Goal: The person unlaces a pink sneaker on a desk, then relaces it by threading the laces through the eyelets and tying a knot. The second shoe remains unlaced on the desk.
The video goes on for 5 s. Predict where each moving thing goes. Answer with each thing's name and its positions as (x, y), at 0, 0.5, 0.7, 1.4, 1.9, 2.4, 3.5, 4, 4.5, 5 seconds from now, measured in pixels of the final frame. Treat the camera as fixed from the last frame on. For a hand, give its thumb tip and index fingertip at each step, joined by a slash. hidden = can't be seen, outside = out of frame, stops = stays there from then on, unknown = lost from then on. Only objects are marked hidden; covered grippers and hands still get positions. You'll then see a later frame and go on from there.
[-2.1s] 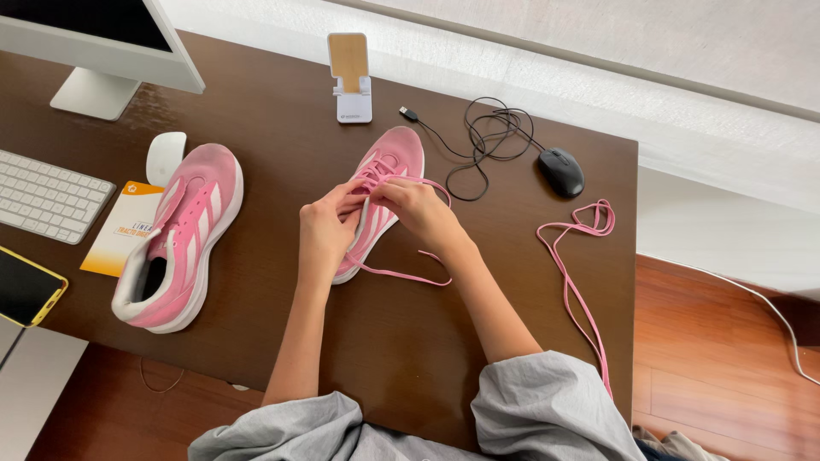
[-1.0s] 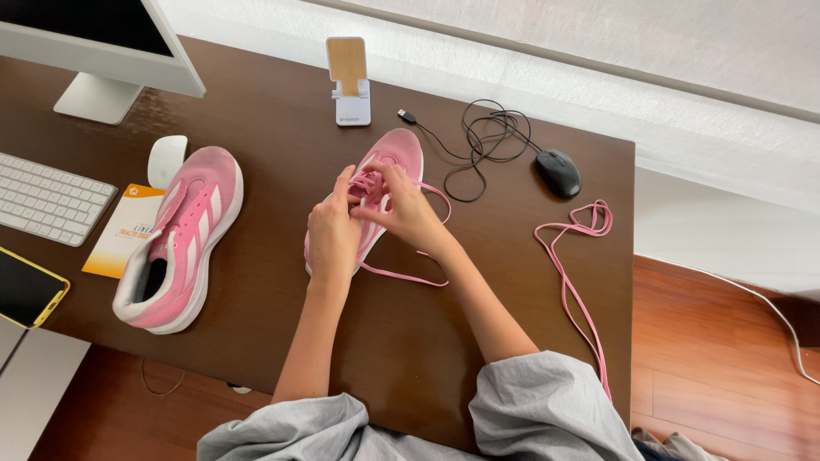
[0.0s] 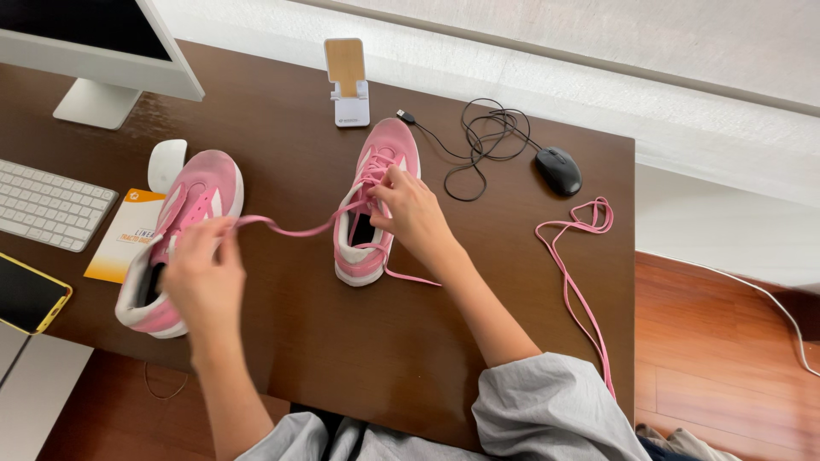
pink sneaker with laces: (375, 201) (382, 199) (381, 200) (358, 154) (359, 155) (370, 145) (357, 159) (371, 194) stops
pink shoelace of the laced sneaker: (352, 205) (382, 176) (380, 179) (356, 177) (367, 176) (377, 177) (362, 167) (371, 180) (405, 184) (372, 208)
left hand: (226, 226)/(223, 222) (372, 215)/(362, 198) (376, 214)/(354, 206) (353, 204)/(343, 206) (358, 209)/(348, 209) (361, 211)/(360, 190) (348, 208)/(350, 177) (361, 212)/(353, 176) (361, 204)/(345, 174) (379, 220)/(374, 204)
right hand: (374, 216)/(371, 195) (396, 204)/(394, 200) (386, 212)/(385, 206) (383, 243)/(379, 217) (395, 204)/(402, 160) (394, 198)/(413, 152) (386, 200)/(391, 173) (384, 209)/(381, 203) (453, 170)/(446, 158) (379, 250)/(363, 239)

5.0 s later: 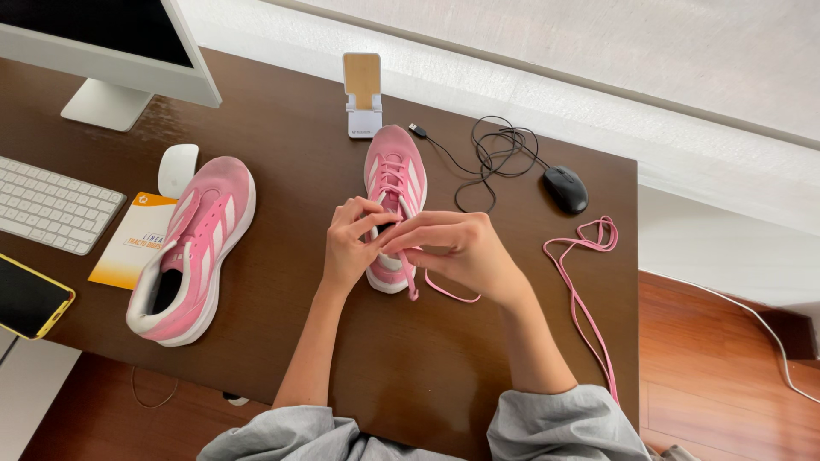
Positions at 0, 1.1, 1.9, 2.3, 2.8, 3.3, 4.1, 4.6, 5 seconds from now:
pink shoelace of the laced sneaker: (396, 218) (402, 214) (396, 224) (407, 220) (396, 183) (396, 184) (397, 183) (390, 187) (386, 195)
left hand: (397, 229)/(394, 213) (261, 231)/(268, 227) (387, 236)/(388, 229) (384, 209)/(377, 187) (373, 201)/(371, 191) (375, 202)/(371, 192) (370, 201)/(373, 194) (369, 204)/(373, 195) (343, 197)/(346, 196)
right hand: (405, 260)/(392, 248) (435, 221)/(435, 214) (385, 240)/(381, 219) (437, 183)/(431, 173) (395, 207)/(393, 196) (392, 212)/(390, 201) (395, 213)/(388, 203) (391, 210)/(393, 191) (407, 203)/(404, 191)

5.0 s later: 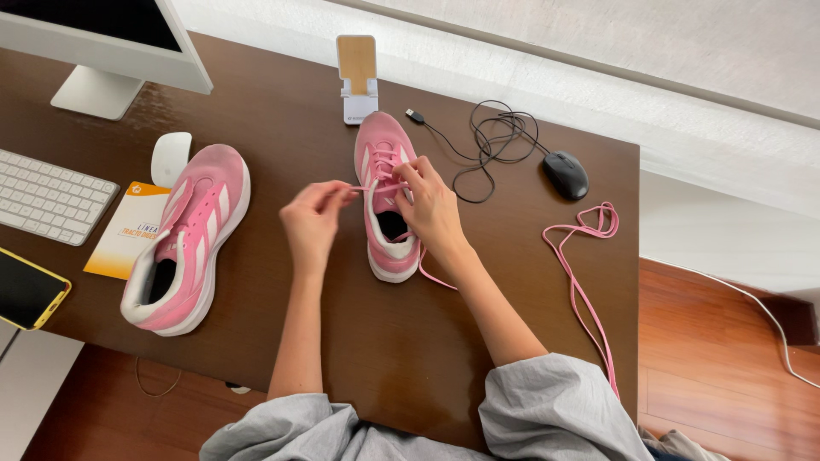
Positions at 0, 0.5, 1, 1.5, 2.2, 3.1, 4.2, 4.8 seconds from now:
pink shoelace of the laced sneaker: (379, 183) (360, 187) (359, 188) (388, 172) (404, 176) (389, 185) stops
left hand: (336, 186)/(339, 184) (51, 275)/(55, 270) (83, 292)/(79, 282) (387, 212)/(379, 176) (378, 203)/(372, 189) (410, 228)/(417, 209) (272, 191)/(275, 193) (385, 217)/(380, 208)
right hand: (401, 191)/(398, 179) (398, 193)/(403, 179) (389, 184)/(388, 181) (404, 172)/(390, 169) (646, 114)/(617, 138) (418, 224)/(414, 220) (418, 190)/(418, 179) (403, 197)/(404, 189)

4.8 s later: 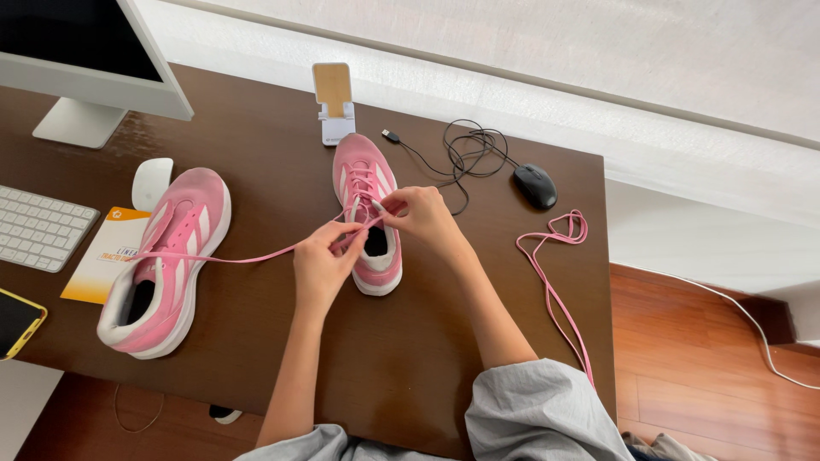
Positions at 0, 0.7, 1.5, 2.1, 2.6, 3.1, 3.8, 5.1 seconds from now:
pink shoelace of the laced sneaker: (363, 205) (365, 202) (364, 193) (364, 191) (363, 185) (359, 184) (371, 189) (373, 191)
left hand: (364, 233)/(359, 225) (382, 218)/(381, 207) (374, 211)/(370, 212) (374, 210)/(369, 211) (376, 209)/(371, 207) (378, 208)/(374, 206) (376, 214)/(379, 211) (371, 219)/(377, 213)

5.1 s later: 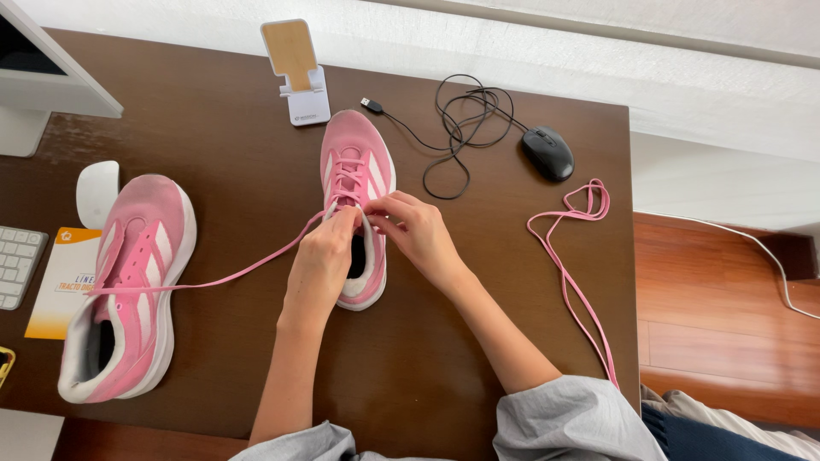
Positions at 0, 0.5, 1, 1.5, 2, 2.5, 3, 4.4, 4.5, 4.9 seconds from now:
pink sneaker with laces: (359, 206) (359, 209) (355, 213) (355, 221) (352, 221) (352, 222) (352, 220) (324, 222) (306, 202) (381, 98)
pink shoelace of the laced sneaker: (347, 195) (346, 204) (348, 209) (364, 219) (344, 209) (339, 218) (342, 208) (321, 257) (310, 244) (410, 140)
left hand: (348, 229)/(354, 222) (350, 241)/(320, 190) (358, 253)/(329, 195) (321, 256)/(308, 196) (308, 224)/(310, 214) (288, 222)/(300, 230) (331, 249)/(312, 215) (312, 331)/(246, 306) (309, 319)/(240, 289) (88, 361)/(10, 355)
right hand: (373, 221)/(369, 209) (428, 181)/(426, 175) (371, 216)/(366, 205) (596, 127)/(595, 122) (491, 180)/(495, 163) (386, 215)/(391, 230) (359, 250)/(377, 239) (359, 294)/(370, 244) (357, 282)/(360, 231) (434, 172)/(430, 151)

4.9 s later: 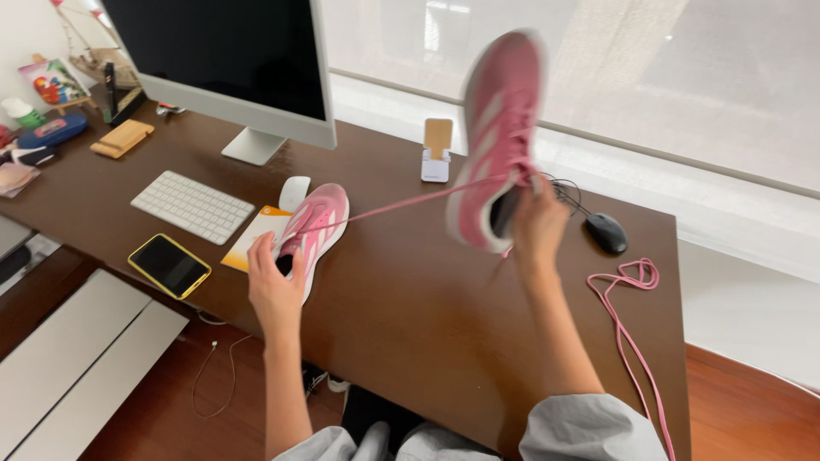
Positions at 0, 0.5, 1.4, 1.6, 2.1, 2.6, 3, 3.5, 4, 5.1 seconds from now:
pink sneaker with laces: (498, 143) (453, 162) (387, 190) (387, 187) stops
pink shoelace of the laced sneaker: (515, 166) (467, 179) (364, 237) (360, 209) (408, 170) (388, 151) (400, 138) (385, 156) (378, 158) (387, 170)
left hand: (300, 251)/(272, 231) (396, 253)/(383, 220) (366, 247)/(363, 230) (363, 231)/(359, 214) (403, 167)/(408, 154) (400, 169)/(371, 125) (389, 173)/(385, 165) (385, 185)/(380, 181) (384, 190)/(384, 181) (360, 182)/(356, 167)
right hand: (530, 182)/(529, 171) (481, 200)/(482, 183) (399, 180)/(405, 194) (396, 186)/(411, 194) (430, 176)/(426, 143) (378, 129)/(374, 125) (413, 105)/(412, 104) (397, 193)/(399, 194) (388, 182)/(383, 176) (455, 194)/(467, 154)

